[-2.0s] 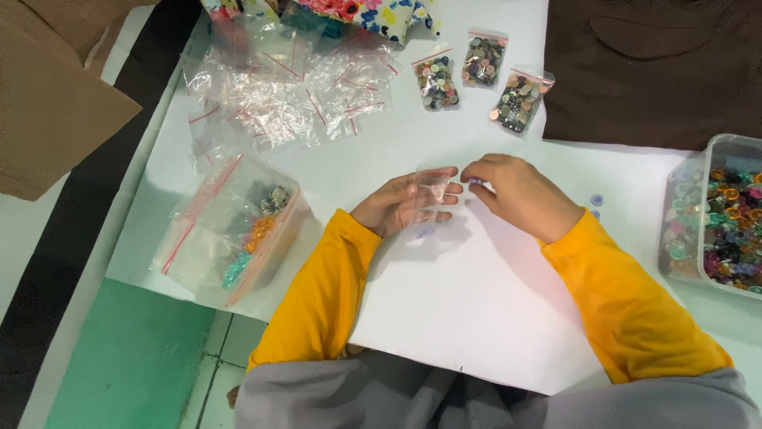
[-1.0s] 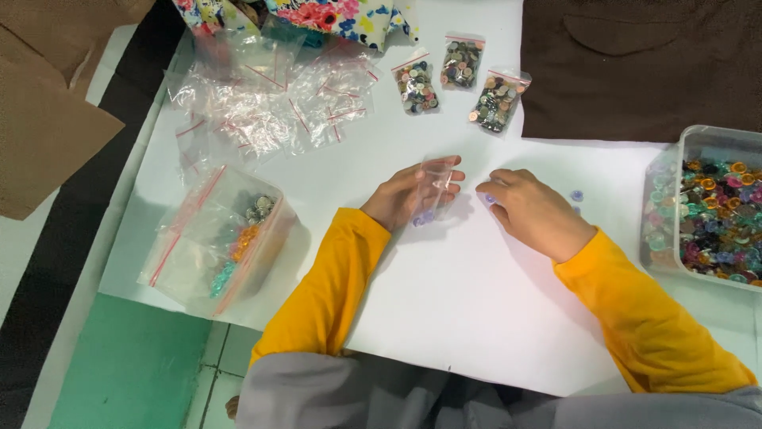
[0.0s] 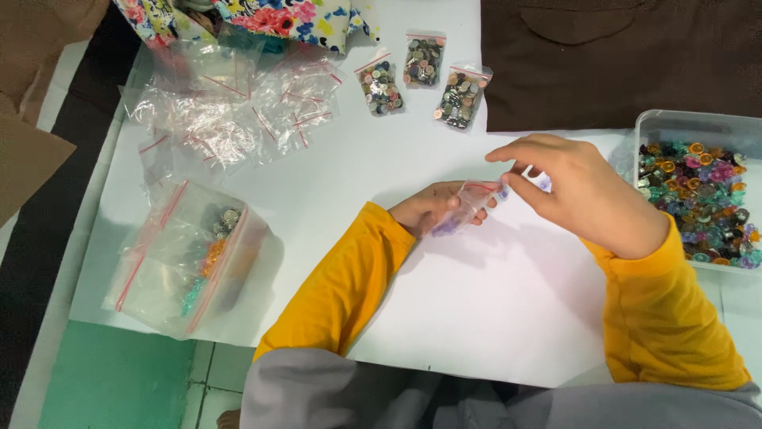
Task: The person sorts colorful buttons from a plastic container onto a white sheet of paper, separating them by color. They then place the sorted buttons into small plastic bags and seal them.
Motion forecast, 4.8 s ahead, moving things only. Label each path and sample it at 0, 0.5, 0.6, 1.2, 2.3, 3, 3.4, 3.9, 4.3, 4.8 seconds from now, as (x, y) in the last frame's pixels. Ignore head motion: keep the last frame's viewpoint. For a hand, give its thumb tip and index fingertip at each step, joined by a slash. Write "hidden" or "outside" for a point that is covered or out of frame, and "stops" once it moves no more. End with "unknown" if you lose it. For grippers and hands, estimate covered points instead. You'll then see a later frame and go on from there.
small clear zip bag for purple buttons: (463, 209) (445, 194) (453, 199) (459, 203) (456, 204) (451, 175) (463, 152) (458, 172) (459, 155) (467, 145)
pair of translucent purple buttons: (502, 192) (495, 189) (510, 154) hidden hidden hidden hidden hidden hidden hidden
left hand: (458, 201)/(494, 191) (440, 171)/(470, 161) (451, 186)/(481, 172) (456, 202)/(491, 181) (448, 199)/(483, 183) (437, 161)/(463, 135) (457, 164)/(459, 153) (456, 179)/(457, 164) (458, 170)/(454, 158) (462, 176)/(458, 152)
right hand: (507, 177)/(492, 160) (497, 190)/(493, 191) (509, 163)/(502, 155) (548, 152)/(540, 132) (480, 181)/(472, 172) (452, 181)/(452, 175) (471, 161)/(467, 149) (463, 185)/(458, 171) (471, 173)/(465, 163) (477, 165)/(470, 156)

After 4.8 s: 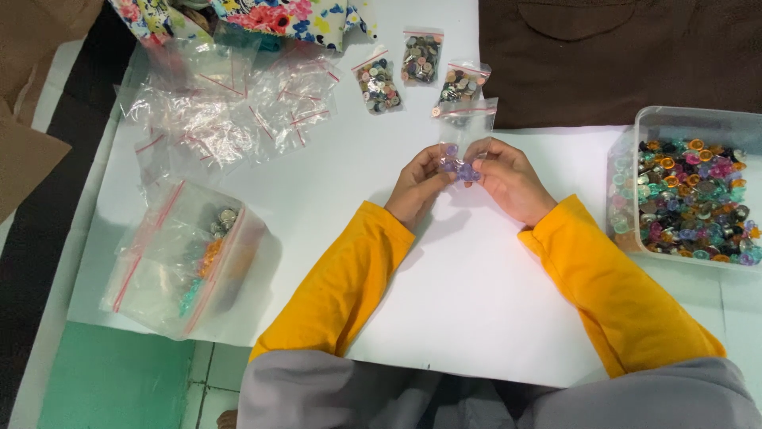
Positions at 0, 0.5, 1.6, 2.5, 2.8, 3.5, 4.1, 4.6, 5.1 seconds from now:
small clear zip bag for purple buttons: (464, 143) (465, 147) (484, 150) (483, 146) (491, 147) (479, 139) (486, 152) (481, 152) (472, 152)
left hand: (459, 174)/(456, 150) (458, 181)/(458, 161) (473, 177)/(463, 159) (469, 175)/(460, 159) (472, 178)/(464, 160) (464, 173)/(459, 157) (459, 170)/(462, 163) (471, 180)/(470, 163) (468, 178)/(469, 172)
right hand: (474, 162)/(467, 154) (471, 171)/(466, 156) (477, 164)/(470, 160) (476, 174)/(472, 157) (477, 171)/(469, 151) (489, 152)/(481, 140) (484, 160)/(476, 153) (475, 171)/(468, 162) (472, 171)/(466, 164)

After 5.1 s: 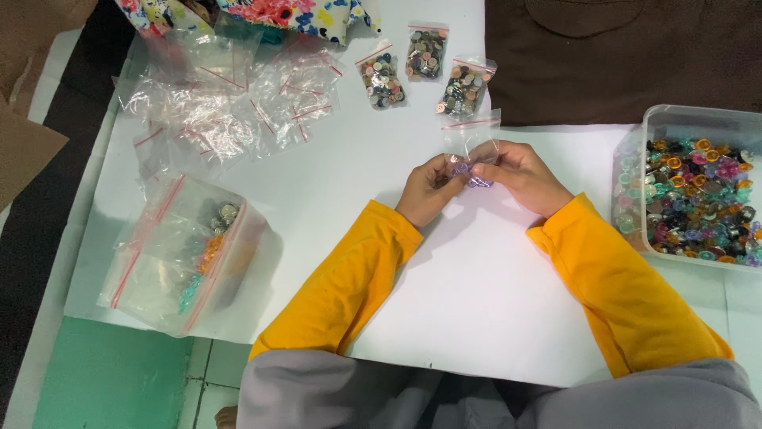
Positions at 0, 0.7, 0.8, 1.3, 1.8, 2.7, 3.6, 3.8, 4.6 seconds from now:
small clear zip bag for purple buttons: (474, 150) (490, 155) (490, 155) (482, 154) (481, 152) (476, 155) (470, 166) (469, 173) (467, 178)
left hand: (470, 177)/(470, 170) (473, 182)/(466, 159) (474, 182)/(465, 159) (464, 166)/(464, 160) (465, 164)/(465, 158) (469, 174)/(467, 161) (466, 181)/(469, 161) (460, 187)/(470, 164) (448, 152)/(449, 154)
right hand: (474, 170)/(468, 162) (475, 166)/(471, 161) (475, 165)/(470, 159) (480, 162)/(474, 151) (477, 171)/(472, 150) (480, 172)/(471, 155) (482, 168)/(475, 153) (479, 171)/(470, 154) (486, 147)/(488, 149)

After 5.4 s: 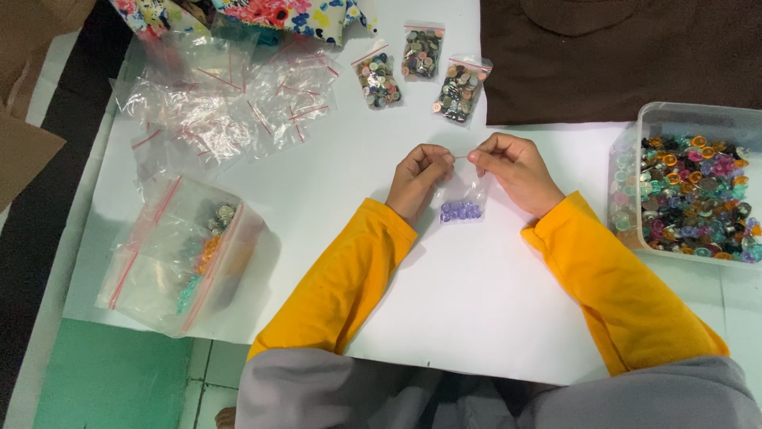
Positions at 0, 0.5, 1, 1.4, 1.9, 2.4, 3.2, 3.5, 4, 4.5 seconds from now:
small clear zip bag for purple buttons: (461, 189) (464, 197) (460, 200) (463, 193) (460, 191) (459, 195) (459, 191) (460, 187) (459, 174) (459, 160)
left hand: (451, 157)/(449, 156) (459, 161)/(456, 163) (460, 161)/(459, 170) (454, 155)/(456, 165) (452, 154)/(451, 167) (460, 156)/(459, 171) (459, 153)/(461, 165) (455, 146)/(463, 162) (441, 132)/(459, 146) (461, 170)/(444, 140)
right hand: (472, 155)/(475, 160) (465, 161)/(468, 167) (461, 165)/(465, 171) (470, 156)/(471, 163) (471, 155)/(471, 161) (469, 152)/(474, 167) (465, 154)/(462, 155) (471, 149)/(476, 163) (474, 132)/(482, 151) (455, 171)/(452, 160)

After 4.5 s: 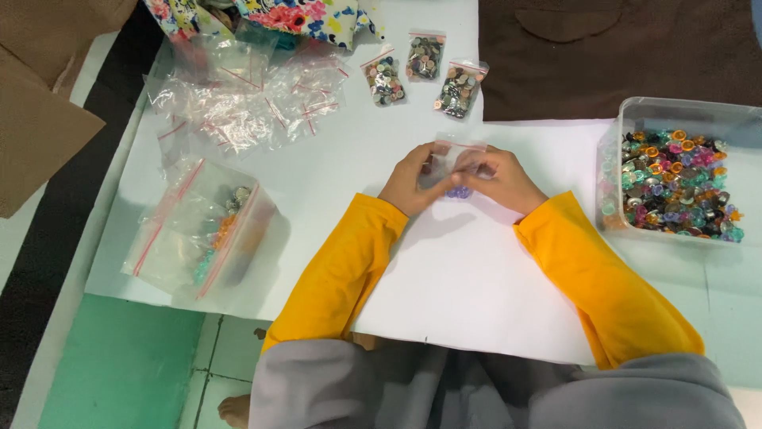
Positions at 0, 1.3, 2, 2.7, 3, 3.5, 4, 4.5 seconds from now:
small clear zip bag for purple buttons: (458, 170) (347, 176) (226, 158) (240, 162) (232, 169) stops
left hand: (460, 179)/(444, 151) (339, 191)/(333, 191) (223, 168)/(227, 170) (249, 170)/(240, 186) (219, 157)/(210, 167) (347, 188)/(339, 186) (398, 180)/(392, 173) (504, 174)/(516, 149)
right hand: (455, 180)/(452, 170) (361, 179)/(366, 173) (242, 142)/(238, 132) (269, 152)/(230, 115) (252, 142)/(234, 119) (341, 164)/(340, 154) (405, 175)/(401, 158) (518, 196)/(516, 184)

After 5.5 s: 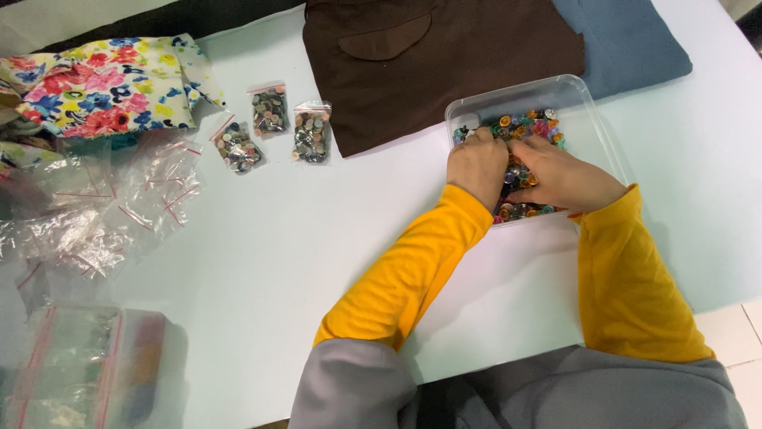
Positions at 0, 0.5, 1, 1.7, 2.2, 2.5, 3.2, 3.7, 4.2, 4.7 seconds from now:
left hand: (488, 154)/(489, 153) (508, 143)/(512, 137) (510, 143)/(518, 108) (513, 211)/(519, 196) (505, 199)/(502, 194) (514, 202)/(516, 201) (533, 186)/(528, 186) (449, 129)/(445, 118) (364, 194)/(365, 191) (361, 195)/(362, 183)
right hand: (509, 199)/(500, 142) (517, 158)/(524, 137) (528, 140)/(523, 113) (530, 210)/(534, 197) (521, 181)/(516, 176) (531, 145)/(517, 143) (531, 142)/(522, 133) (572, 132)/(566, 135) (398, 229)/(397, 228) (384, 188)/(381, 176)

